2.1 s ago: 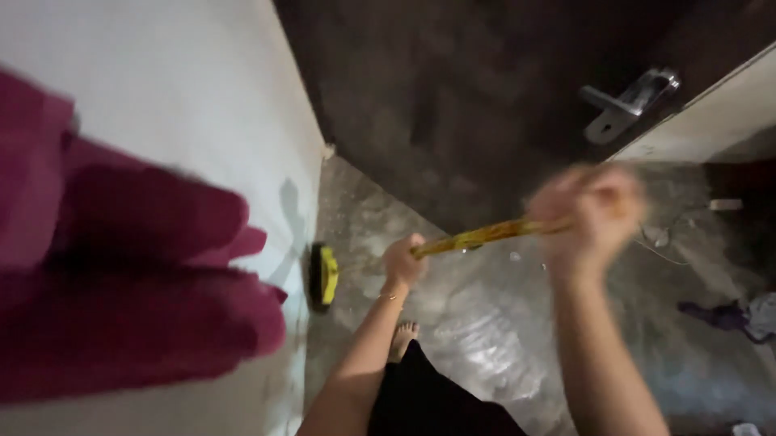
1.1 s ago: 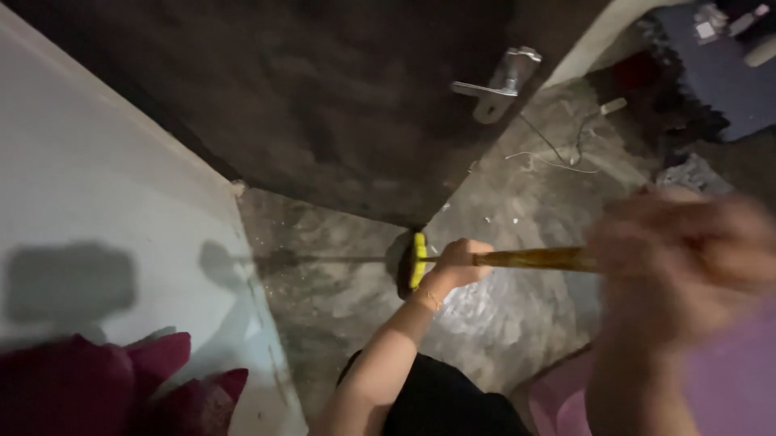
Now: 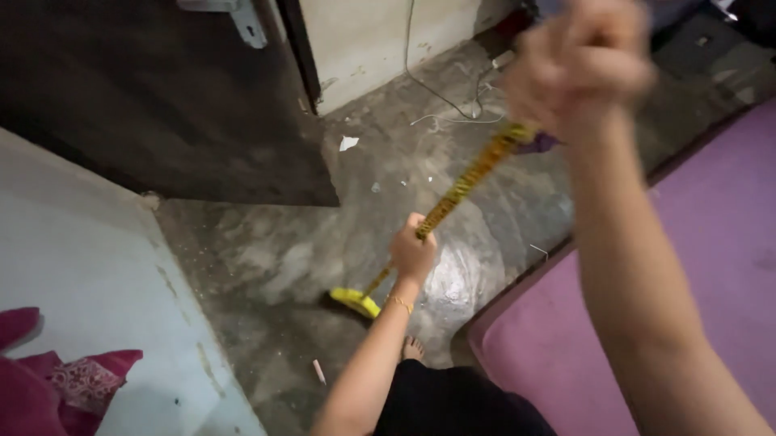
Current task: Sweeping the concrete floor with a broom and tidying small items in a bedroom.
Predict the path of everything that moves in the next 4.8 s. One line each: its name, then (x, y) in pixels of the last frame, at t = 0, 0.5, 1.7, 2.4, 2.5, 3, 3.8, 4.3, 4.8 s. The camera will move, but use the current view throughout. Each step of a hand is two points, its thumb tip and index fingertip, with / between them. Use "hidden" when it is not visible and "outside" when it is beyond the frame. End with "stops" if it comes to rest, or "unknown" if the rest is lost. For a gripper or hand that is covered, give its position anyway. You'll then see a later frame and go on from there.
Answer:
yellow leopard-print broom: (434, 218) (464, 201) (632, 102) (619, 44) (628, 37) outside outside outside outside
left hand: (427, 227)/(426, 224) (451, 200)/(449, 193) (602, 181)/(592, 172) (589, 112)/(579, 105) (591, 108)/(583, 99) (678, 49)/(668, 49) outside outside outside
right hand: (572, 80)/(574, 81) (548, 200)/(569, 195) outside outside outside outside outside outside outside

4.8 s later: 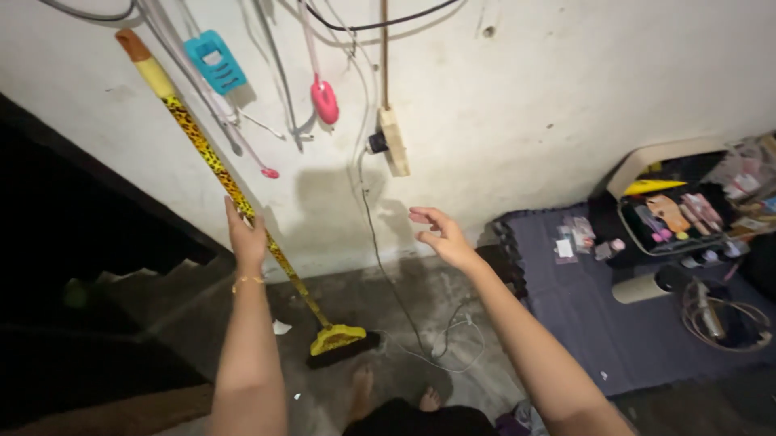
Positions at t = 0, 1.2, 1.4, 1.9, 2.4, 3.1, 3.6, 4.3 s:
yellow leopard-print broom: (240, 203) (233, 189) stops
dark green extension cord with white socket: (394, 291) (416, 240) (428, 256) (476, 193) (471, 132) (413, 133) (306, 66) (388, 79)
left hand: (261, 215)/(233, 199) (388, 213)/(396, 215) (357, 177)/(366, 183) (509, 260)/(490, 201) (418, 58)/(439, 81) (390, 144)/(399, 168) (260, 45)/(270, 57) (335, 83)/(375, 88)
right hand: (419, 236)/(412, 210) (402, 225)/(392, 222) (418, 288)/(417, 286) (467, 181)/(484, 148) (435, 257)/(444, 249) (425, 144)/(445, 143) (414, 197)/(404, 189) (373, 108)/(390, 111)

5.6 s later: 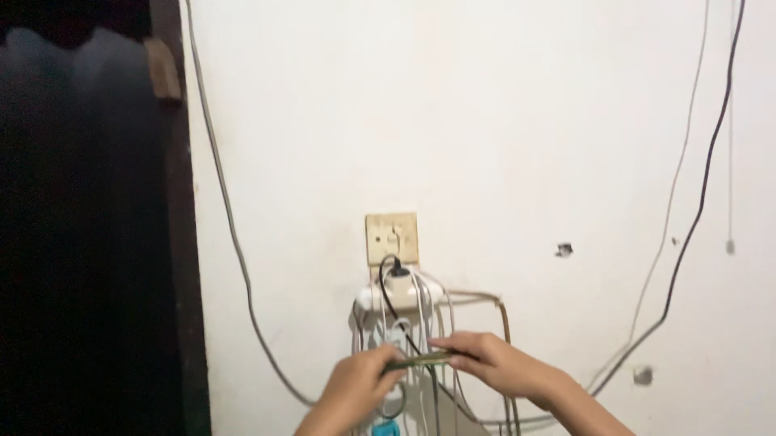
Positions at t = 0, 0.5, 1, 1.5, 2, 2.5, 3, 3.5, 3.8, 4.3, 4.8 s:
dark green extension cord with white socket: (418, 360) (405, 243) (400, 242) (407, 248) (380, 277) (380, 287) (355, 284) (363, 289) stops
long beige power strip: outside outside outside outside outside (376, 394) (413, 305) (384, 317) (391, 323) stops
left hand: (402, 370)/(394, 358) (354, 266)/(374, 244) (355, 271)/(363, 244) (351, 281)/(364, 264) (324, 340)/(334, 339) (329, 370)/(338, 363) (299, 392)/(310, 393) (309, 418)/(308, 406) (346, 388)/(325, 360) (437, 402)/(419, 373) outside
right hand: (450, 352)/(433, 342) (414, 246)/(413, 240) (424, 277)/(428, 246) (433, 376)/(444, 370) (460, 294)/(458, 285) (407, 350)/(421, 353) (442, 269)/(450, 284) (426, 299)/(437, 314) (432, 315)/(438, 308) (484, 382)/(480, 351) outside

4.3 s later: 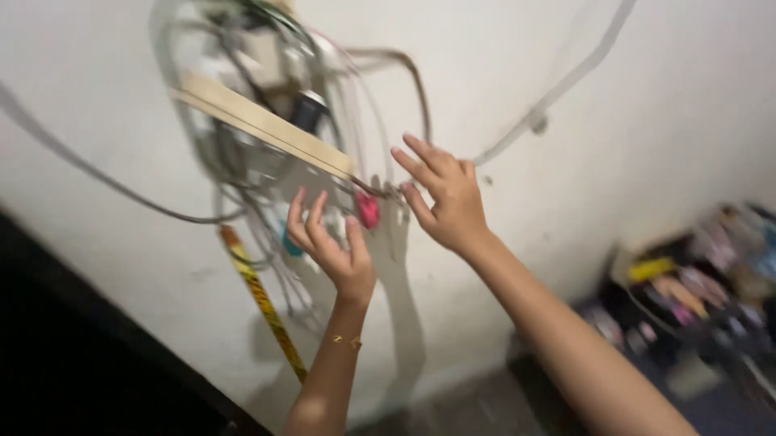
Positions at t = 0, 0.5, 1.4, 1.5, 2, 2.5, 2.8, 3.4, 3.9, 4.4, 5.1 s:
yellow leopard-print broom: (273, 321) (273, 321) (273, 321) (273, 321) (273, 321) (273, 321) (273, 321) (273, 321) (273, 321) (327, 406) outside
thin white cable: hidden hidden outside outside outside (608, 369) (466, 145) (345, 51) (393, 128) hidden hidden
left hand: (356, 217)/(331, 192) (558, 343)/(551, 310) outside outside outside (470, 361)/(468, 345) (343, 212)/(331, 184) (213, 104)/(208, 103) (256, 291)/(232, 278) outside outside
right hand: (406, 185)/(399, 152) (613, 330)/(611, 298) outside outside outside (556, 325)/(557, 322) (483, 152)/(484, 146) (362, 43)/(347, 38) (332, 292)/(313, 289) (243, 351)/(246, 336) unknown

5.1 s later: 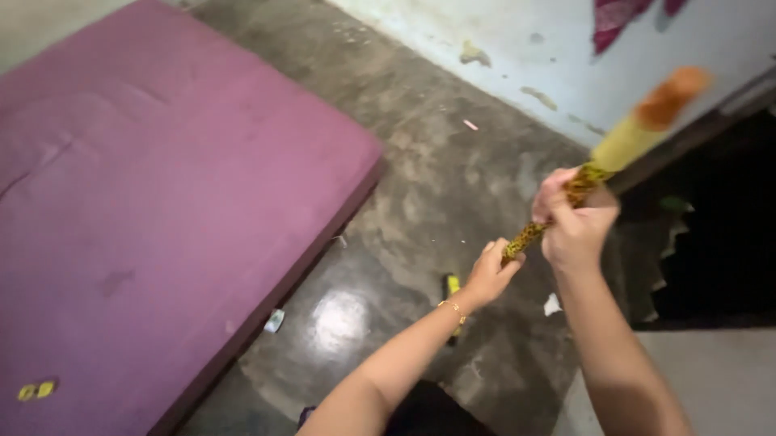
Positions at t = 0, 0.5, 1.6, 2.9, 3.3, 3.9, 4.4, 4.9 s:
yellow leopard-print broom: (524, 240) (459, 253) (615, 283) outside outside outside outside hidden
left hand: (523, 260)/(509, 256) (449, 246)/(441, 251) (591, 286)/(591, 278) (772, 299)/(755, 298) (740, 258)/(705, 218) (705, 130)/(681, 109) (670, 106)/(644, 90) (471, 168)/(441, 160)
right hand: (551, 180)/(556, 186) (606, 234)/(612, 255) (755, 271)/(763, 293) outside outside outside outside (509, 118)/(512, 82)

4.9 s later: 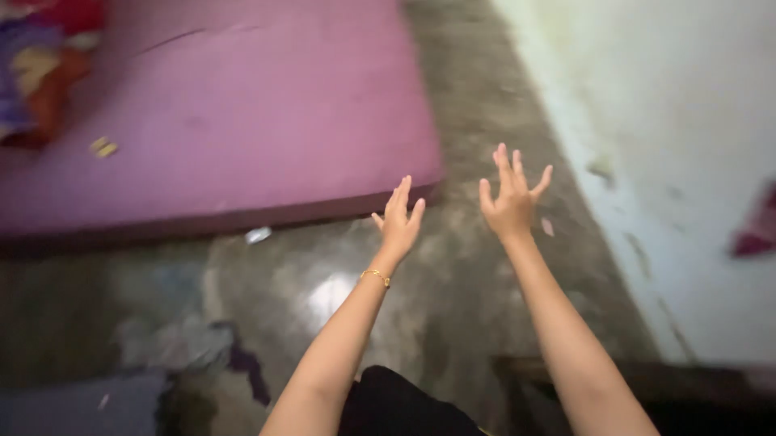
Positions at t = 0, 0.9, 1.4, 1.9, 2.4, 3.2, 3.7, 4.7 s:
small blue and white drink carton: (257, 235) (257, 235) (257, 235) (272, 239) (197, 208) (33, 404) outside outside
small white bent straw: (350, 220) (350, 220) (346, 246) (284, 237) (222, 211) (52, 379) outside outside
left hand: (422, 203)/(406, 178) (313, 240)/(303, 229) (294, 249)/(286, 238) (278, 247)/(269, 241) (208, 221)/(188, 203) (65, 390)/(13, 407) outside outside
right hand: (481, 182)/(499, 148) (354, 226)/(359, 222) (346, 236)/(346, 237) (290, 241)/(291, 240) (220, 221)/(228, 225) (79, 367)/(81, 369) (106, 419)/(103, 421) (14, 392)/(14, 393)

